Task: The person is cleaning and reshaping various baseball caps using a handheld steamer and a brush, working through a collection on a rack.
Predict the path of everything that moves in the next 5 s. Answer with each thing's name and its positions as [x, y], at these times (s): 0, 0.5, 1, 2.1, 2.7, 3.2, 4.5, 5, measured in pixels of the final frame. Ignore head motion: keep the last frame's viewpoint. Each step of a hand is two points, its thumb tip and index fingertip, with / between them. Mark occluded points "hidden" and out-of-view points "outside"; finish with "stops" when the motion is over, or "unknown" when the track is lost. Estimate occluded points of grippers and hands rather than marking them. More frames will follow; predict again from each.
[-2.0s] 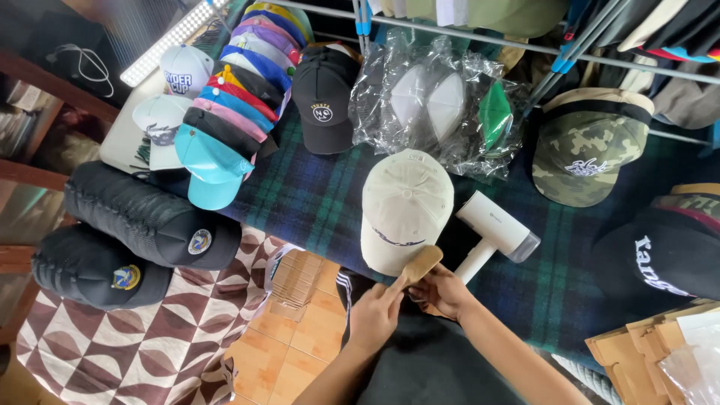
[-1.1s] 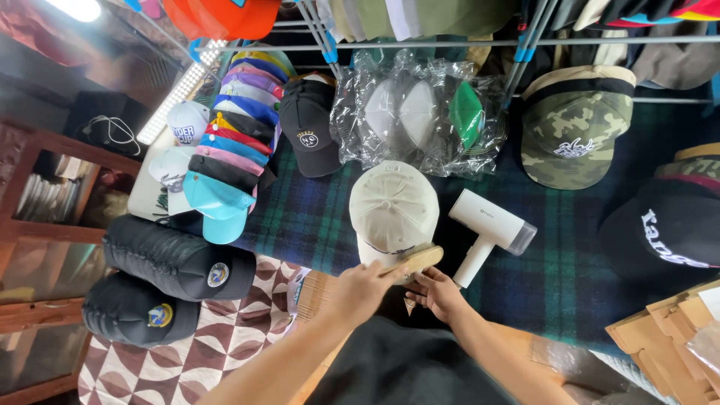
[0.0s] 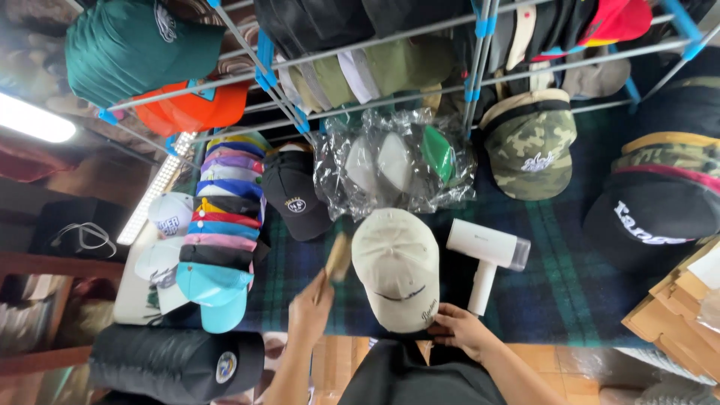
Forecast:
wooden cleaning brush: [334, 266] [330, 273] [330, 275] stops
cream Red Sox cap: [396, 268] [395, 270] [394, 268] [434, 303] [447, 347] [405, 301] [387, 262] [396, 257]
left hand: [329, 285]/[323, 270] [319, 284]/[324, 296] [322, 264]/[324, 261] [389, 316]/[377, 274] [399, 342]/[399, 339] [364, 284]/[357, 277] [338, 222]/[366, 232] [346, 218]/[375, 226]
right hand: [437, 314]/[427, 310] [443, 257]/[437, 252] [439, 258]/[440, 254] [491, 289]/[480, 270] [487, 304]/[476, 303] [452, 262]/[448, 261] [453, 245]/[448, 241] [446, 232]/[431, 233]

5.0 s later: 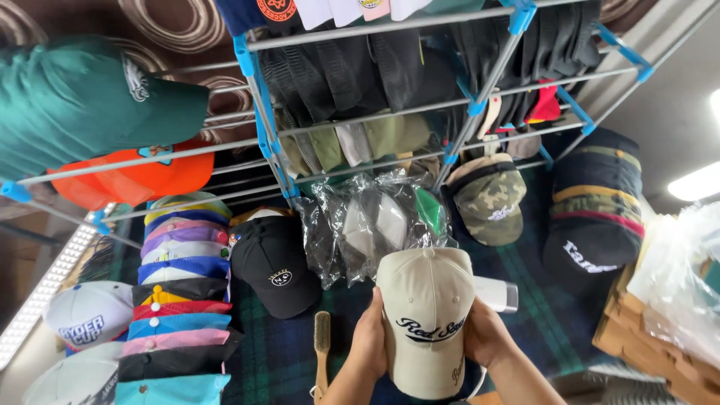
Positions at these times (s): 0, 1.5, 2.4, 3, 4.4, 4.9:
cream Red Sox cap: [425, 320] [386, 362] outside [316, 384] [223, 328] [154, 322]
left hand: [377, 288]/[398, 290] outside/[367, 395] outside outside outside/[172, 397] outside/[91, 389]
right hand: [462, 286]/[445, 288] [423, 334]/[395, 351] outside outside [231, 331]/[243, 301] [144, 335]/[138, 324]

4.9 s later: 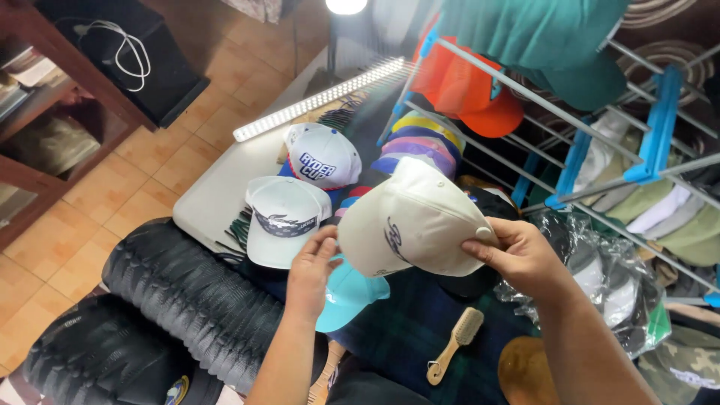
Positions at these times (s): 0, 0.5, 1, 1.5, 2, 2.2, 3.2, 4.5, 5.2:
cream Red Sox cap: [414, 223] [447, 197] [474, 203] [366, 136] [321, 145] [325, 143] [344, 122] stops
white cap with dark graphic band: [285, 219] [289, 207] [311, 172] [260, 231] [263, 243] [267, 235] [309, 169] [303, 174] [303, 174]
white Ryder Cup cap: [322, 156] [322, 156] [322, 156] [275, 178] [281, 192] [286, 186] [328, 127] [324, 135] [324, 135]
black cap with round white and gold logo: [493, 209] [493, 209] [493, 209] [493, 209] [493, 209] [493, 209] [493, 209] [493, 209] [479, 241]
left hand: [331, 239]/[335, 228] [273, 234]/[266, 231] [288, 195]/[279, 192] [240, 261]/[229, 256] [242, 282]/[235, 276] [245, 273]/[237, 267] [280, 197]/[282, 198] [286, 215]/[281, 215] [393, 315]/[398, 307]
right hand: [457, 247]/[451, 231] [486, 212]/[477, 198] [510, 217]/[502, 205] [389, 140]/[387, 139] [323, 125]/[325, 118] [337, 120]/[338, 98] unknown

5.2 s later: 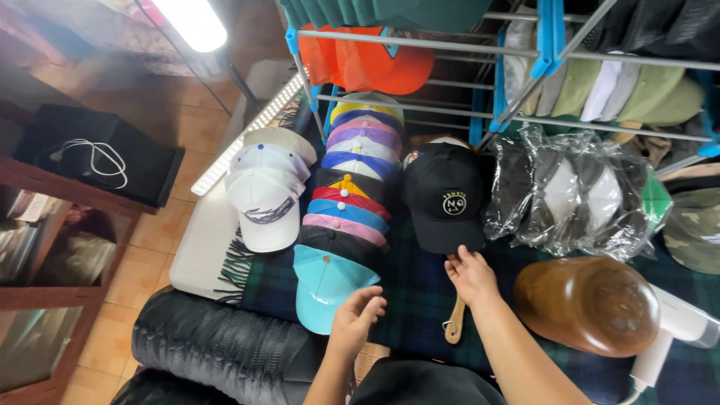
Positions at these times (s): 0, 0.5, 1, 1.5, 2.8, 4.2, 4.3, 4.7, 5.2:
wooden cleaning brush: [457, 316] [457, 316] [457, 316] [457, 316] [472, 295] [562, 238] [641, 250] [681, 290] [594, 260]
black cap with round white and gold logo: [447, 197] [455, 305] [572, 326] [585, 318] [566, 315] [585, 320] [582, 312] [592, 330] [589, 310]
left hand: [377, 300]/[382, 291] [392, 260]/[401, 253] [540, 290]/[542, 298] [571, 260]/[562, 257] [490, 310]/[469, 293] [557, 257]/[559, 247] [621, 280]/[618, 268] [665, 301]/[635, 296] [592, 287]/[586, 266]
right hand: [460, 248]/[463, 248] [508, 309]/[500, 285] [653, 335]/[631, 306] [655, 364]/[641, 350] [619, 402]/[612, 400] [623, 330]/[653, 278] [622, 331]/[649, 278] [633, 334]/[657, 280] [637, 331]/[659, 276]

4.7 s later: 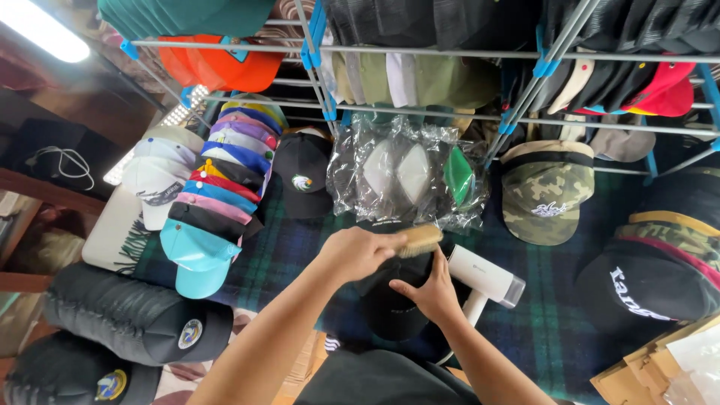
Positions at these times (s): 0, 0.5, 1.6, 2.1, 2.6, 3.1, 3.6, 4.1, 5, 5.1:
wooden cleaning brush: [412, 241] [356, 219] [342, 257] [325, 233] [313, 274] [335, 278] [341, 289] [412, 349] [390, 323] [398, 311]
black cap with round white and gold logo: [396, 290] [394, 272] [392, 277] [386, 269] [375, 279] [386, 285] [385, 286] [382, 288] [393, 275] [393, 275]
left hand: [389, 247]/[383, 248] [345, 240]/[354, 225] [342, 285]/[345, 261] [335, 264]/[340, 247] [324, 296]/[317, 279] [348, 299]/[338, 281] [352, 310]/[340, 292] [404, 371]/[411, 355] [378, 343]/[379, 327] [382, 334]/[384, 317]
right hand: [388, 282]/[436, 241] [390, 279]/[436, 237] [404, 221]/[400, 215] [413, 219]/[406, 211] [401, 220]/[389, 215] [381, 238]/[375, 234] [387, 236]/[376, 236] [386, 236]/[375, 236] [483, 296]/[483, 289] [474, 316]/[471, 307]

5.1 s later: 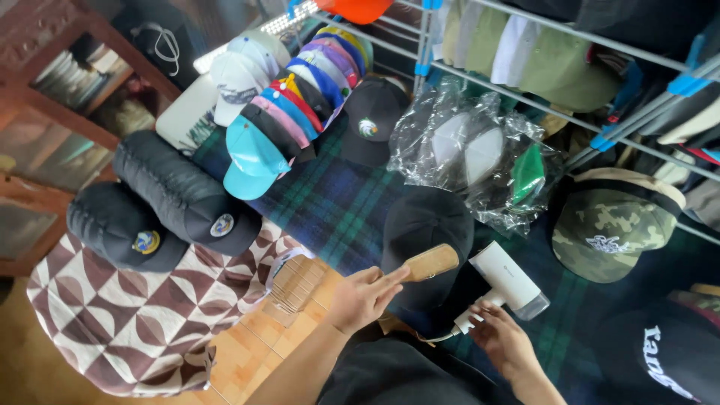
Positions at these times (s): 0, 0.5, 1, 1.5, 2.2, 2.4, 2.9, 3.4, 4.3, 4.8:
wooden cleaning brush: [422, 267] [486, 236] [462, 242] [419, 225] [476, 254] [466, 302] [483, 226] [476, 257] [381, 313] [379, 288]
left hand: [396, 285]/[405, 268] [446, 261]/[460, 236] [369, 243]/[370, 237] [379, 262]/[377, 263] [377, 257]/[377, 259] [373, 231]/[378, 218] [452, 222]/[468, 209] [451, 220]/[467, 207] [449, 221]/[465, 208] [445, 221]/[462, 205]
right hand: [483, 310]/[484, 301] [462, 284]/[454, 261] [448, 257]/[470, 245] [431, 251]/[434, 229] [471, 276]/[481, 261] [469, 322]/[475, 305] [488, 248]/[492, 233] [459, 276]/[478, 265] [368, 325]/[386, 323] [364, 300]/[387, 299]

